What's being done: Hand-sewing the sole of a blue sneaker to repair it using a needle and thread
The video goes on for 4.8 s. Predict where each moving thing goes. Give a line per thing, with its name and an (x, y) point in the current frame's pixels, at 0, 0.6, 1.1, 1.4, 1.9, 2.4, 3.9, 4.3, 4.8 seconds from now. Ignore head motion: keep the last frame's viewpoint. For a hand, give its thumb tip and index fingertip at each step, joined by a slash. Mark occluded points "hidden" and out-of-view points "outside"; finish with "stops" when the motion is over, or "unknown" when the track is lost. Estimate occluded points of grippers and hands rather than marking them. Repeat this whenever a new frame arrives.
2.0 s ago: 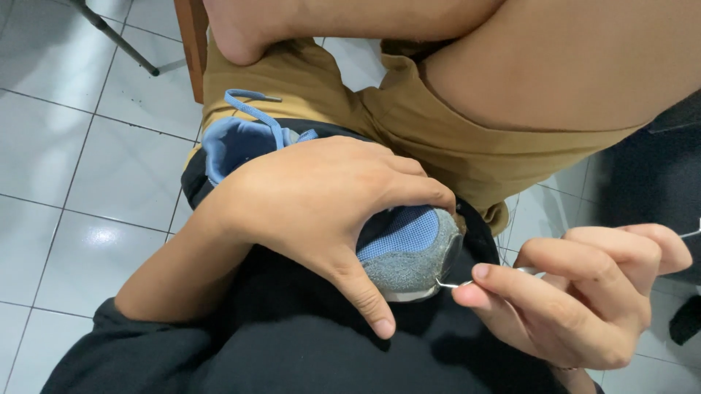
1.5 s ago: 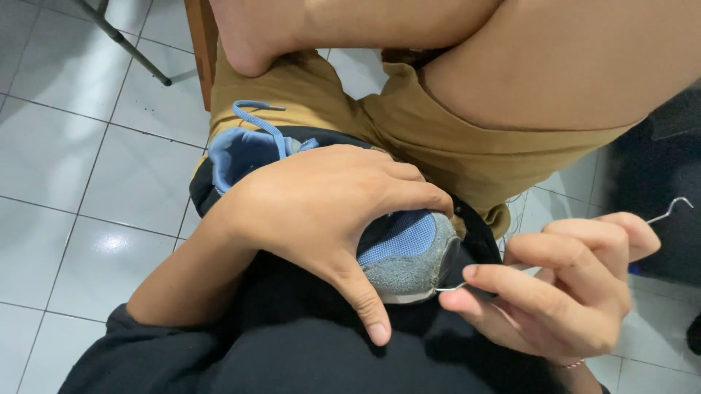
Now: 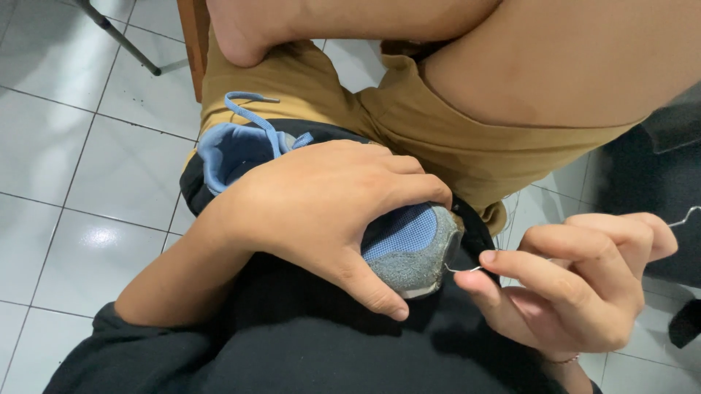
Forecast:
double-ended metal hook tool: (574, 254) (571, 256) (571, 260) (572, 259) (567, 257) (562, 259) (557, 255) (564, 253) (557, 255)
right hand: (461, 266)/(492, 247) (458, 276)/(484, 255) (460, 287)/(486, 263) (464, 273)/(492, 257) (455, 273)/(483, 257) (457, 289)/(479, 265) (453, 278)/(480, 258) (460, 268)/(488, 252) (453, 276)/(483, 254)

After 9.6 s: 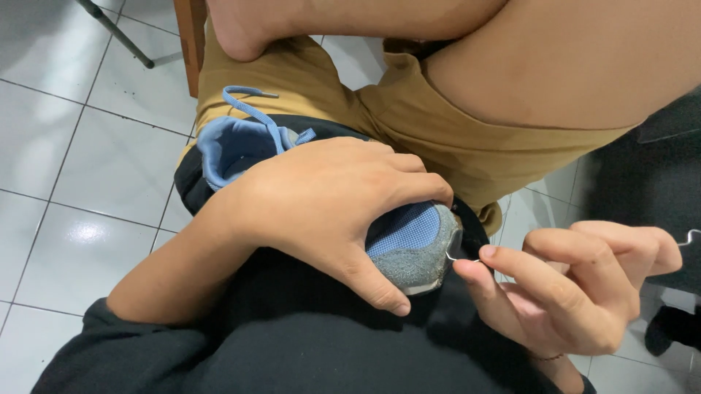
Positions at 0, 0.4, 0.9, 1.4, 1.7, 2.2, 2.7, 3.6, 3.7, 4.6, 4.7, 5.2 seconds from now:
blue and grey sneaker: (329, 204) (329, 204) (328, 204) (328, 204) (329, 205) (328, 205) (328, 203) (326, 206) (323, 208) (314, 204) stops
double-ended metal hook tool: (576, 258) (580, 261) (569, 254) (567, 255) (567, 256) (566, 250) (558, 256) (559, 262) (561, 263) (564, 250) (562, 250) (574, 248)
left hand: (402, 317)/(436, 207) (404, 316)/(435, 210) (403, 318)/(435, 212) (402, 317)/(435, 210) (402, 317)/(437, 212) (401, 319)/(436, 213) (402, 316)/(434, 210) (396, 324)/(444, 211) (394, 328)/(448, 217) (400, 290)/(436, 212) (398, 287)/(433, 213) (393, 290)/(435, 212)
right hand: (458, 258)/(487, 249) (467, 251)/(490, 250) (465, 264)/(485, 256) (463, 266)/(484, 258) (464, 270)/(484, 258) (465, 260)/(487, 252) (462, 283)/(483, 263) (473, 288)/(493, 260) (483, 287)/(501, 263) (482, 282)/(497, 255) (480, 280)/(494, 256) (481, 264)/(496, 249)

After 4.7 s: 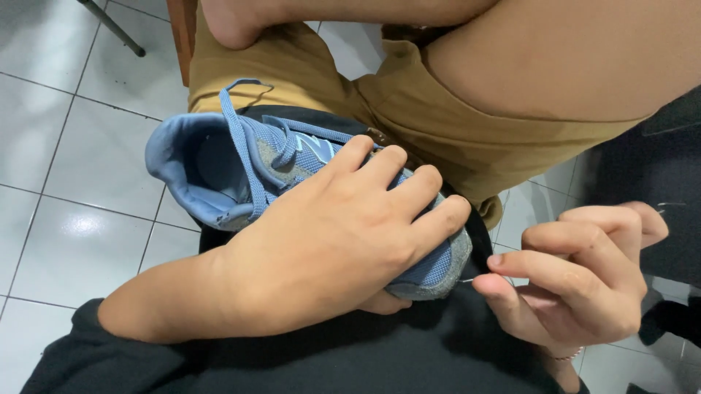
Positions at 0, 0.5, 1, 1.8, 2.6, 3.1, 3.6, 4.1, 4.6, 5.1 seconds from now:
double-ended metal hook tool: (567, 248) (581, 246) (570, 245) (565, 242) (565, 241) (566, 238) (564, 236) (554, 233) stops
left hand: (396, 284)/(433, 210) (392, 288)/(436, 209) (396, 293)/(434, 210) (397, 292)/(434, 211) (400, 289)/(433, 212) (399, 291)/(436, 211) (396, 291)/(436, 210) (396, 292)/(434, 211) (399, 293)/(436, 210) (398, 300)/(435, 212)
right hand: (482, 280)/(497, 254) (483, 263)/(498, 247) (474, 266)/(489, 252) (470, 261)/(486, 251) (469, 255)/(484, 248) (472, 252)/(486, 248) (473, 256)/(486, 247) (472, 259)/(487, 248) (471, 253)/(485, 245) (477, 259)/(491, 251)

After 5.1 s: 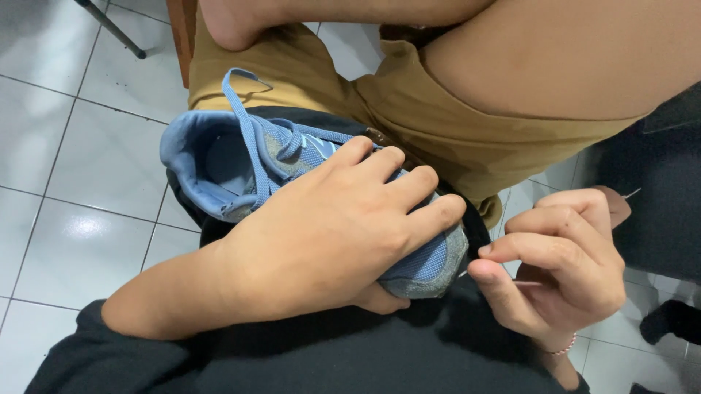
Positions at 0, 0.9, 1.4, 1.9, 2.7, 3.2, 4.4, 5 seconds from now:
blue and grey sneaker: (314, 199) (314, 198) (314, 198) (315, 198) (315, 198) (315, 198) (356, 171) (349, 181)
double-ended metal hook tool: (552, 234) (565, 235) (571, 235) (577, 231) (566, 235) (570, 239) (597, 226) (598, 235)
left hand: (397, 299)/(433, 212) (399, 296)/(433, 211) (399, 297)/(436, 209) (398, 297)/(435, 209) (395, 300)/(435, 209) (397, 298)/(437, 208) (435, 275)/(492, 141) (456, 287)/(478, 173)
right hand: (475, 258)/(489, 250) (469, 249)/(482, 247) (479, 244)/(497, 243) (476, 237)/(495, 239) (474, 263)/(487, 248) (480, 274)/(493, 250) (552, 230)/(551, 223) (520, 250)/(531, 243)

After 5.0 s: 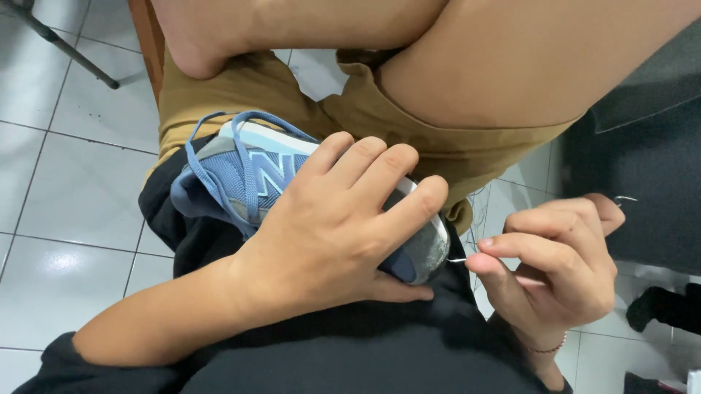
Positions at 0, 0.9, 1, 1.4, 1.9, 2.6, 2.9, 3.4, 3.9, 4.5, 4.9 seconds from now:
double-ended metal hook tool: (541, 233) (545, 234) (551, 236) (551, 236) (530, 220) (524, 223) (529, 222) stops
left hand: (425, 293)/(427, 184) (436, 300)/(418, 191) stops
right hand: (474, 252)/(486, 245) (459, 259)/(474, 245) (461, 261)/(478, 244) (455, 264)/(472, 245) (459, 235)/(472, 233) (451, 245)/(465, 237) (450, 247)/(466, 239) (450, 247)/(465, 239) (454, 243)/(468, 240) (448, 246)/(464, 241) (449, 245)/(464, 240)

